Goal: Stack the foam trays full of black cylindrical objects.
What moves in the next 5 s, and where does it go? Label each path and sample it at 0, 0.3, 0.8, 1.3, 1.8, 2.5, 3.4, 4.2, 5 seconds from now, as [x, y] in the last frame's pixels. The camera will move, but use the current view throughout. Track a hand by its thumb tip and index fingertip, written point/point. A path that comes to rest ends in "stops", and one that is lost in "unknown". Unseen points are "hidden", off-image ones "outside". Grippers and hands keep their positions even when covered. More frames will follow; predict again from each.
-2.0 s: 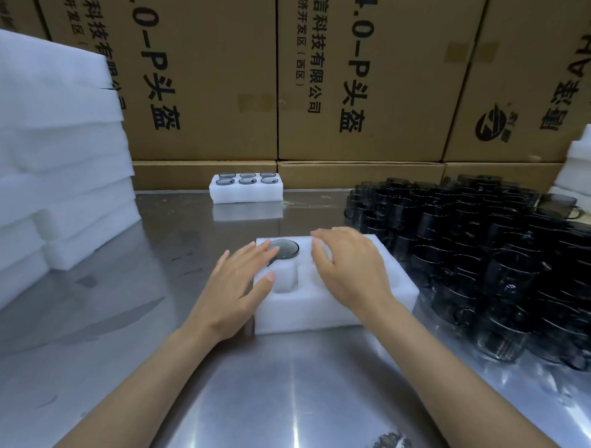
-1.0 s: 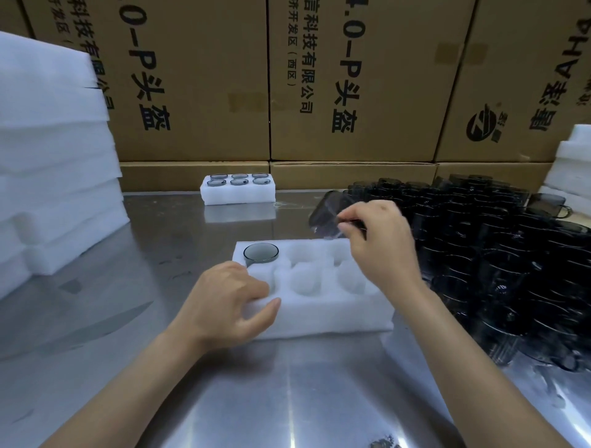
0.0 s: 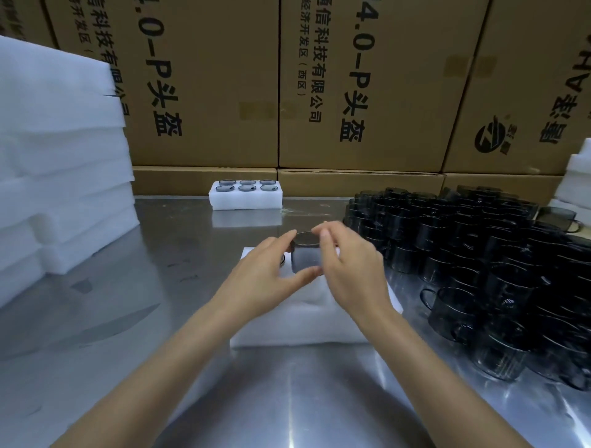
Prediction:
left hand: [324, 270]/[301, 225] [320, 258]/[301, 229] [301, 253]/[306, 223] [289, 254]/[305, 222] [283, 251]/[307, 231] [304, 267]/[312, 253] [308, 268]/[307, 249] stops
right hand: [324, 229]/[310, 231] [321, 232]/[314, 232] [308, 245]/[302, 246] [308, 248]/[304, 246] [319, 256]/[313, 224] [315, 266]/[308, 250] [460, 265]/[456, 249] [343, 235]/[341, 218] [340, 237]/[345, 211]

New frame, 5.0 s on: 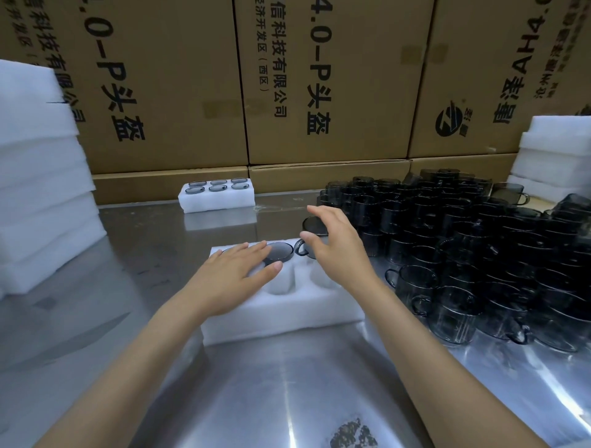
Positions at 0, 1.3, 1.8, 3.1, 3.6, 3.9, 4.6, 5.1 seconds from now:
smoky black glass mug: hidden hidden hidden hidden [295, 235] [264, 252] [265, 259] [244, 264]
left hand: [277, 264]/[273, 243] [277, 263]/[273, 243] [297, 255]/[294, 226] [306, 256]/[314, 253] [304, 258]/[298, 214] [287, 270]/[275, 229] [239, 267]/[239, 229] [259, 298]/[254, 241]
right hand: [304, 228]/[307, 203] [307, 235]/[308, 212] [332, 227]/[323, 198] [425, 242]/[434, 218] [289, 247]/[284, 198] [245, 268]/[251, 218] [236, 280]/[262, 242] [248, 289]/[251, 240]

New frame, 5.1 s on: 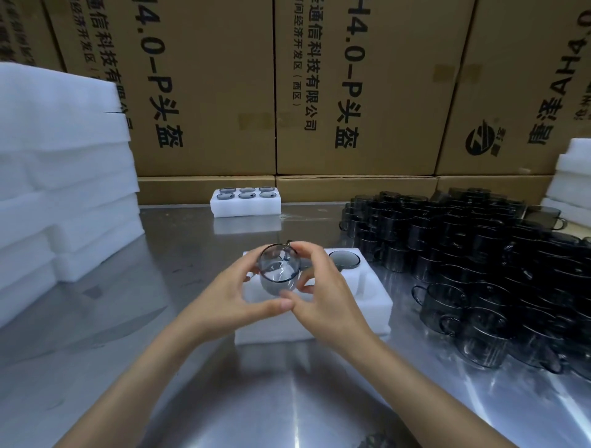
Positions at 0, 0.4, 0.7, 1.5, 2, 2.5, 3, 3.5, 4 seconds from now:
smoky black glass mug: [279, 269] [264, 278] [265, 280] [263, 294] [267, 291] [271, 287] stops
smoky black glass mug: hidden hidden hidden hidden hidden hidden [378, 234] [315, 275] [309, 277]
left hand: [294, 302]/[289, 248] [275, 303]/[277, 259] [268, 302]/[279, 266] [270, 326]/[270, 270] [290, 312]/[291, 283] [299, 313]/[301, 296] [297, 314]/[302, 297] [296, 312]/[303, 293] [295, 309]/[292, 287]
right hand: [280, 294]/[286, 247] [260, 297]/[270, 257] [261, 297]/[270, 260] [265, 301]/[259, 270] [314, 256]/[311, 243] [405, 240]/[418, 220] [379, 224]/[377, 222] [301, 272]/[311, 273] [287, 275]/[311, 289]

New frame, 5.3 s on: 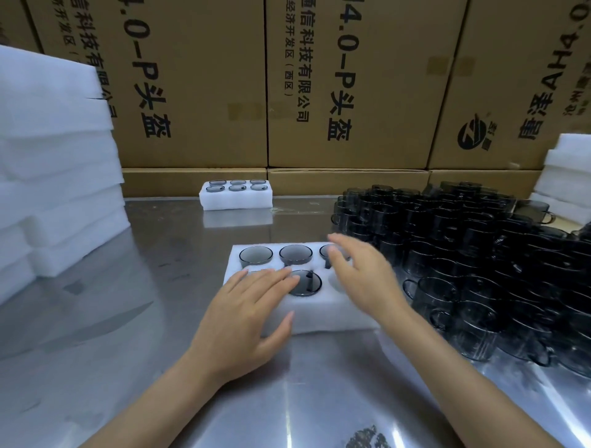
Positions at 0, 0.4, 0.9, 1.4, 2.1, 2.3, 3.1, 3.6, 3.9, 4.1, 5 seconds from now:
white foam tray: [301, 288] [301, 288] [301, 288] [301, 288] [301, 288] [301, 288] [301, 288] [264, 238] [242, 207] [236, 177] [222, 171]
smoky black glass mug: [256, 256] [256, 256] [256, 256] [256, 256] [256, 256] [256, 256] [256, 256] [234, 215] [218, 192] [212, 160] [206, 162]
smoky black glass mug: [295, 255] [295, 255] [295, 255] [295, 255] [295, 255] [295, 255] [295, 255] [268, 217] [246, 194] [240, 164] [225, 163]
smoky black glass mug: [331, 253] [331, 253] [331, 253] [331, 253] [331, 253] [331, 253] [331, 253] [304, 220] [276, 199] [269, 169] [252, 164]
smoky black glass mug: [257, 282] [257, 282] [257, 282] [257, 282] [257, 282] [257, 282] [257, 282] [220, 231] [210, 195] [208, 166] [201, 164]
smoky black glass mug: [304, 283] [304, 283] [304, 283] [304, 283] [304, 283] [304, 283] [304, 283] [267, 241] [248, 205] [244, 176] [225, 166]
smoky black glass mug: hidden [388, 220] [373, 222] [351, 269] [346, 281] [339, 287] [348, 280] [308, 243] [283, 210] [279, 183] [255, 169]
left hand: [289, 312]/[294, 282] [272, 297]/[279, 283] [273, 297]/[279, 283] [272, 298]/[279, 284] [340, 321]/[339, 272] [332, 321]/[333, 289] [243, 292]/[233, 290] [228, 249]/[226, 237] [201, 215]/[197, 213] [198, 207]/[190, 206] [209, 193]/[207, 185]
right hand: [331, 246]/[326, 235] [379, 226]/[388, 209] [364, 211]/[379, 217] [327, 267]/[331, 245] [351, 266]/[336, 241] [342, 280]/[329, 254] [359, 281]/[353, 280] [313, 247]/[323, 248] [289, 213]/[291, 217] [282, 185]/[282, 188] [258, 185]/[266, 193]

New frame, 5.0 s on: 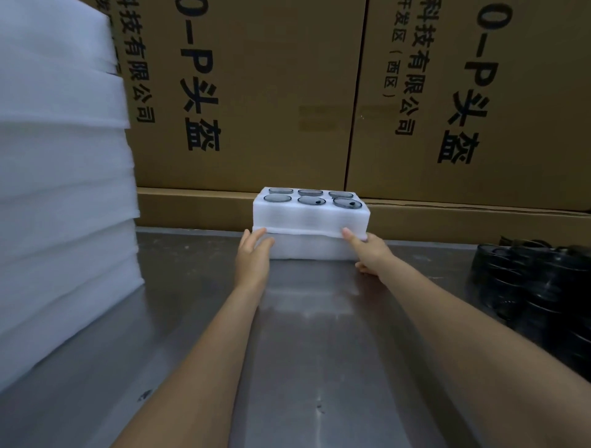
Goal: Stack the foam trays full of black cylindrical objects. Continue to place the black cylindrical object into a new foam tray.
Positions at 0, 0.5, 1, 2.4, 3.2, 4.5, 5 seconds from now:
left hand: [269, 237]/[266, 223] [272, 235]/[263, 224] [274, 237]/[265, 230] outside unknown
right hand: [343, 227]/[349, 238] [358, 234]/[364, 224] [355, 247]/[364, 222] unknown

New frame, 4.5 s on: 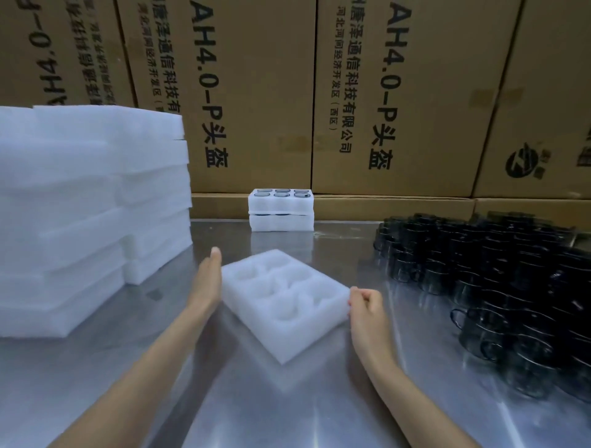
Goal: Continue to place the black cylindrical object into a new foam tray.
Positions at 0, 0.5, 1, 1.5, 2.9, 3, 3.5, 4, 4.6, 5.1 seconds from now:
white foam tray: [285, 300] [329, 304] [353, 309] stops
smoky black glass mug: hidden hidden hidden hidden hidden hidden hidden hidden [407, 268] [391, 248]
left hand: [217, 248]/[220, 255] [263, 286]/[267, 287] [266, 276]/[275, 278] [292, 291]/[294, 270] [289, 295]/[291, 268] [290, 294]/[291, 268] [303, 293]/[312, 261] [304, 298]/[314, 274] [319, 313]/[322, 295] [319, 313]/[324, 295]
right hand: [353, 288]/[348, 294] [377, 274]/[361, 280] [416, 275]/[411, 265] [420, 278]/[429, 279] [312, 270]/[321, 280] [311, 271]/[320, 279] [324, 276]/[312, 252] [324, 272]/[320, 266] [407, 271]/[398, 267] [390, 223]/[391, 242]

